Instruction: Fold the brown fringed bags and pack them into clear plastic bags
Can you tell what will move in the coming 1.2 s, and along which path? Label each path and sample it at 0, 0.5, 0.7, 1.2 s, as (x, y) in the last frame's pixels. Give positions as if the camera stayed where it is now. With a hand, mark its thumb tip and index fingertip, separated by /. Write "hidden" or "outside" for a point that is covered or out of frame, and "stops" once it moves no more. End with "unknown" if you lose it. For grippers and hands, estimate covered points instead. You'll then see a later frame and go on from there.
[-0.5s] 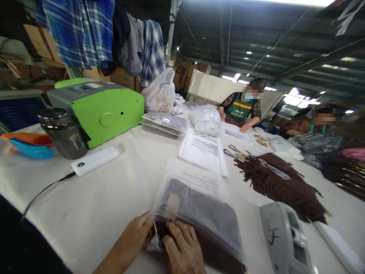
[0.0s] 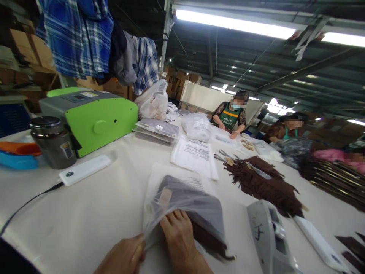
translucent plastic bag: (182, 205) (175, 214) (175, 217) (180, 216)
folded brown fringed bag: (189, 215) (183, 211) (181, 208) (184, 210)
right hand: (161, 221)/(157, 218) (225, 254)/(226, 240) (223, 248)/(221, 245) (228, 238)/(226, 243)

